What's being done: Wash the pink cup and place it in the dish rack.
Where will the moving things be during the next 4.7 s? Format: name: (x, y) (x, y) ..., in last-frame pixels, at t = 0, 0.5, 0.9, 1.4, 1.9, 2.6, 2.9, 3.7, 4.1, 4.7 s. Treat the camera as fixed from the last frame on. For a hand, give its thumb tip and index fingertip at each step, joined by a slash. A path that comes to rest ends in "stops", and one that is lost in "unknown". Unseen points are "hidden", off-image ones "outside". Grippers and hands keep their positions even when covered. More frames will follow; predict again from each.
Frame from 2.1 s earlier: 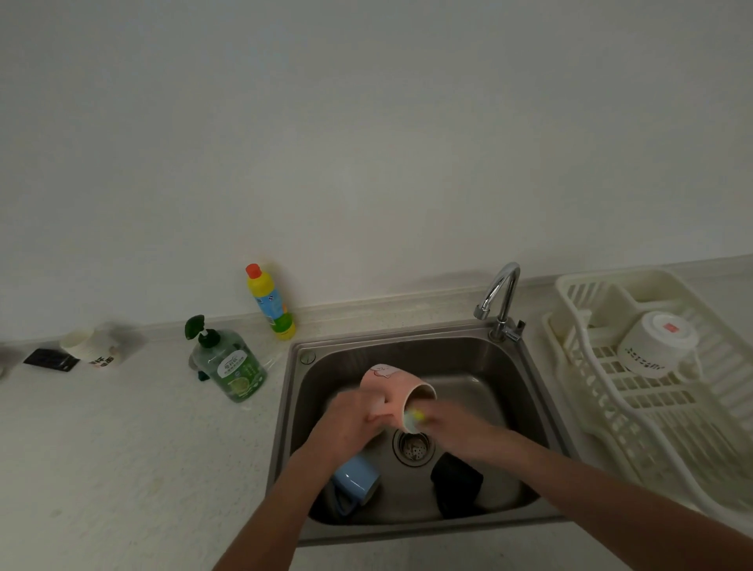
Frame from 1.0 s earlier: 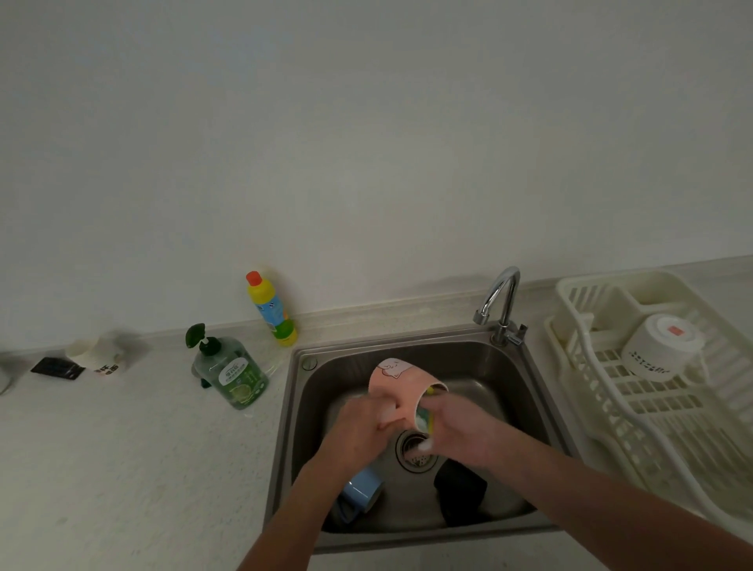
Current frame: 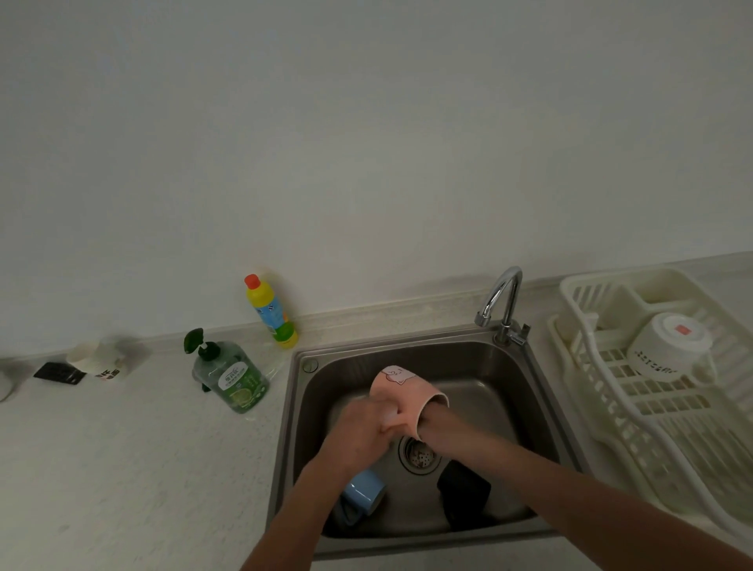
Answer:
pink cup: (408, 399) (410, 394) (413, 399) (401, 396) (400, 396) (391, 407) (398, 406) (384, 396) (395, 401) (405, 398)
yellow and green sponge: (429, 431) (425, 429) (424, 431) (422, 433) (421, 425) (410, 440) (415, 433) (410, 424) (413, 432) (421, 433)
left hand: (408, 421)/(398, 419) (410, 418)/(398, 422) (411, 422)/(400, 421) (399, 414)/(391, 411) (397, 424)/(393, 426) (389, 423)/(382, 422) (395, 431)/(390, 429) (380, 417)/(375, 411) (390, 421)/(387, 416) (401, 414)/(395, 411)
right hand: (382, 433)/(383, 381) (399, 422)/(395, 386) (394, 426)/(383, 394) (412, 425)/(387, 398) (435, 433)/(416, 425) (388, 433)/(391, 410) (387, 436)/(383, 415) (401, 424)/(396, 418) (381, 426)/(373, 404) (387, 425)/(391, 392)

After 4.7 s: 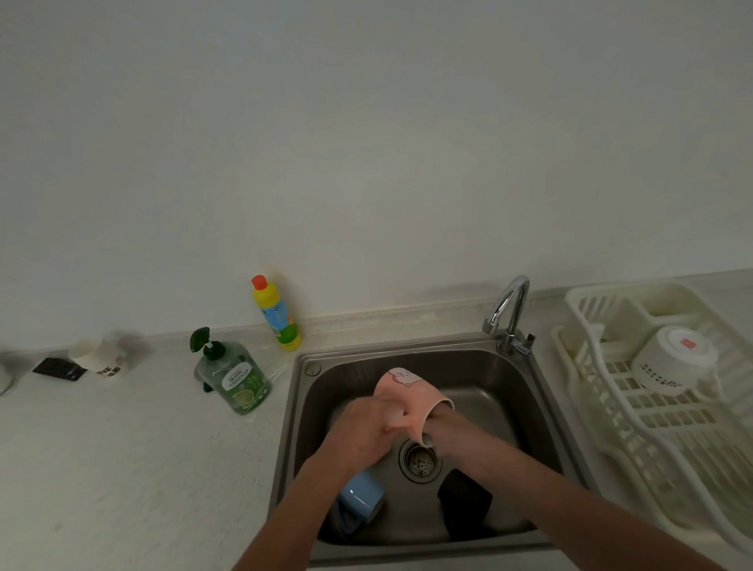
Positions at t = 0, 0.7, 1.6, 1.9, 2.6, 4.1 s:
pink cup: (412, 403) (412, 399) (415, 397) (422, 405) (376, 400) (405, 399)
yellow and green sponge: (427, 439) (426, 434) (441, 422) (443, 414) (446, 395) (413, 390)
left hand: (408, 418)/(402, 415) (408, 416)/(400, 416) (414, 423)/(402, 424) (415, 421)/(414, 419) (373, 418)/(364, 411) (400, 413)/(399, 417)
right hand: (393, 429)/(397, 397) (395, 426)/(389, 405) (409, 414)/(407, 404) (389, 413)/(399, 386) (451, 393)/(438, 381) (407, 399)/(391, 360)

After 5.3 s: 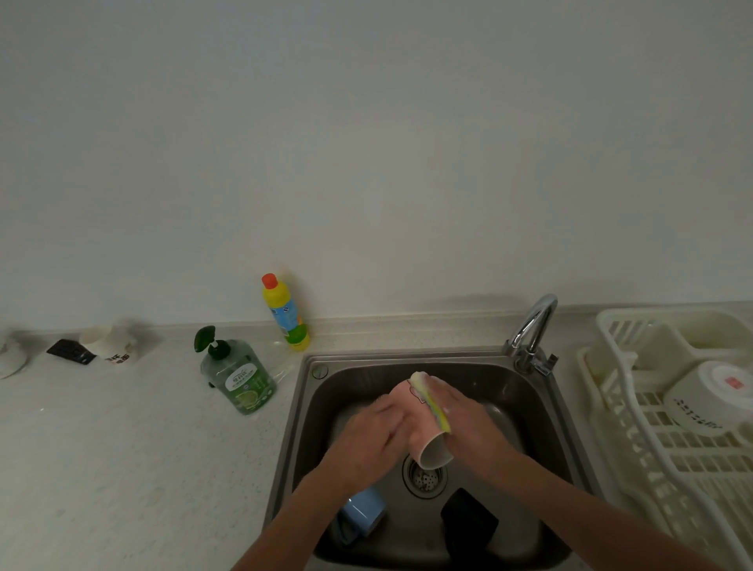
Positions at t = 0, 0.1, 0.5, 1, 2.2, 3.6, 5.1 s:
pink cup: (420, 424) (417, 423) (420, 424) (409, 403) (418, 413) (407, 409) (413, 417)
yellow and green sponge: (432, 403) (432, 403) (431, 409) (432, 402) (425, 374) (410, 384) (418, 390)
left hand: (417, 421)/(405, 430) (401, 417)/(392, 401) (409, 450)/(414, 426) (388, 430)/(394, 407) (389, 429)/(394, 418) (386, 422)/(393, 413) (397, 424)/(404, 410)
right hand: (417, 421)/(412, 373) (420, 426)/(419, 367) (414, 449)/(410, 392) (417, 445)/(426, 362) (420, 382)/(397, 364) (399, 426)/(383, 403) (403, 437)/(393, 426)

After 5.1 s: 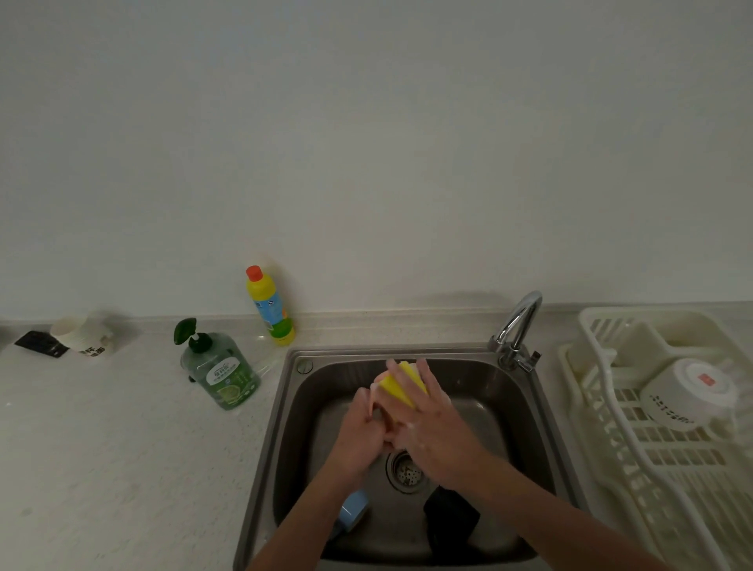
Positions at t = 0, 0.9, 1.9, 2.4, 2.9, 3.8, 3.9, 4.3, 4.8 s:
pink cup: (398, 412) (386, 396) (389, 404) (398, 405) (400, 402) (394, 396) (399, 402) (397, 401) (406, 404)
left hand: (382, 419)/(389, 405) (370, 413)/(375, 400) (372, 422)/(377, 408) (379, 414)/(386, 405) (380, 412)/(388, 398) (379, 418)/(384, 402) (381, 418)/(388, 405) (379, 418)/(387, 404) (384, 420)/(393, 406)
right hand: (387, 432)/(378, 420) (401, 405)/(383, 386) (389, 428)/(376, 413) (399, 404)/(382, 374) (399, 396)/(383, 360) (399, 421)/(385, 404) (399, 403)/(378, 375) (405, 423)/(376, 392) (406, 408)/(380, 376)

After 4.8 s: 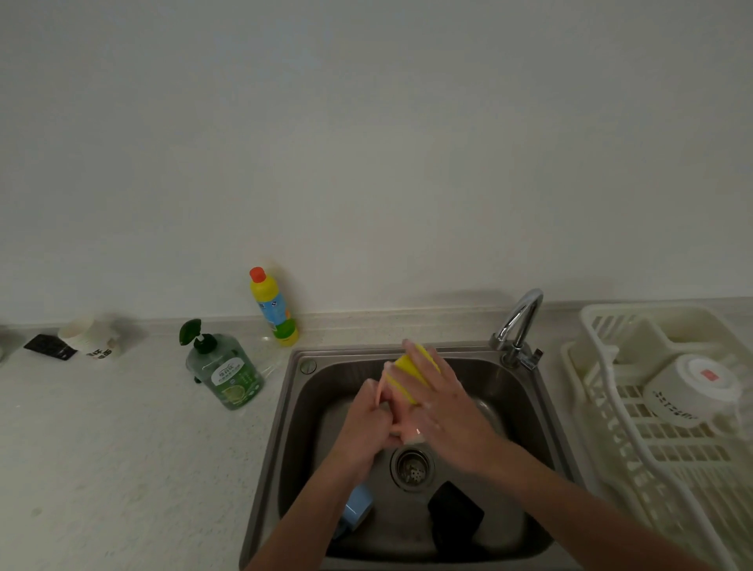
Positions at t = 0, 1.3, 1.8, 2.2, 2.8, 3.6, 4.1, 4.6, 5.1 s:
pink cup: (408, 401) (388, 381) (388, 381) (408, 406) (408, 394) (416, 412) (408, 420) (406, 419) (395, 415)
yellow and green sponge: (413, 373) (412, 374) (426, 390) (415, 372) (426, 371) (453, 430) (443, 436) (412, 375) (404, 398)
left hand: (387, 417)/(395, 404) (373, 410)/(378, 387) (369, 406)/(371, 389) (379, 418)/(388, 407) (385, 413)/(395, 392) (386, 408)/(406, 366) (385, 433)/(392, 379) (388, 434)/(396, 398) (386, 419)/(394, 391)
right hand: (408, 404)/(383, 374) (416, 389)/(390, 349) (412, 393)/(398, 350) (417, 378)/(400, 344) (412, 387)/(399, 352) (427, 376)/(415, 397) (420, 378)/(416, 405) (401, 388)/(403, 355) (387, 440)/(382, 377)

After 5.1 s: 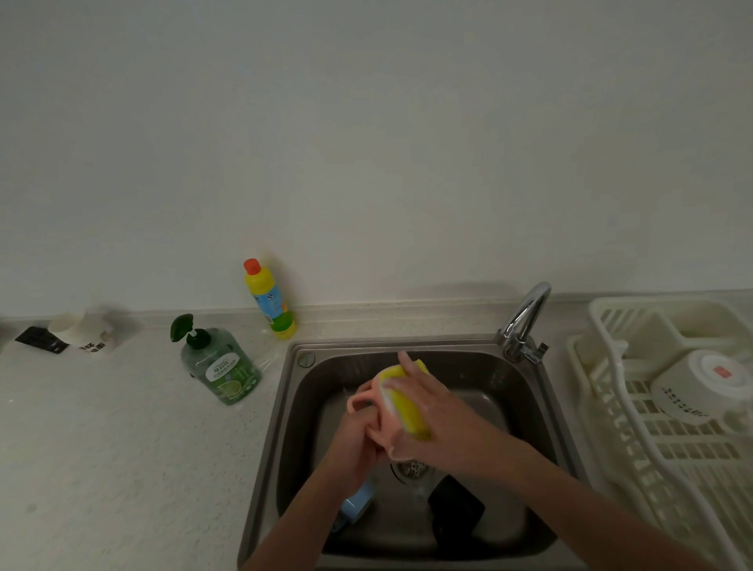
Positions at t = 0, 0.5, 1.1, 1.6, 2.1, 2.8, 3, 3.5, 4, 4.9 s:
pink cup: (395, 414) (394, 406) (399, 406) (400, 402) (396, 389) (407, 431) (396, 422) (432, 423) (439, 414) (413, 419)
yellow and green sponge: (405, 399) (413, 383) (408, 370) (411, 368) (423, 375) (406, 391) (416, 410) (433, 383) (446, 375) (429, 391)
left hand: (387, 419)/(394, 390) (386, 419)/(390, 384) (375, 422)/(377, 386) (379, 419)/(380, 384) (380, 407)/(377, 375) (390, 441)/(388, 410) (393, 436)/(387, 408) (436, 426)/(418, 398) (432, 424)/(418, 395) (392, 430)/(390, 394)
right hand: (388, 443)/(383, 377) (404, 409)/(391, 364) (399, 395)/(373, 362) (406, 394)/(381, 351) (417, 396)/(399, 352) (413, 416)/(393, 368) (421, 435)/(398, 394) (443, 414)/(412, 391) (448, 397)/(418, 353) (424, 411)/(399, 359)

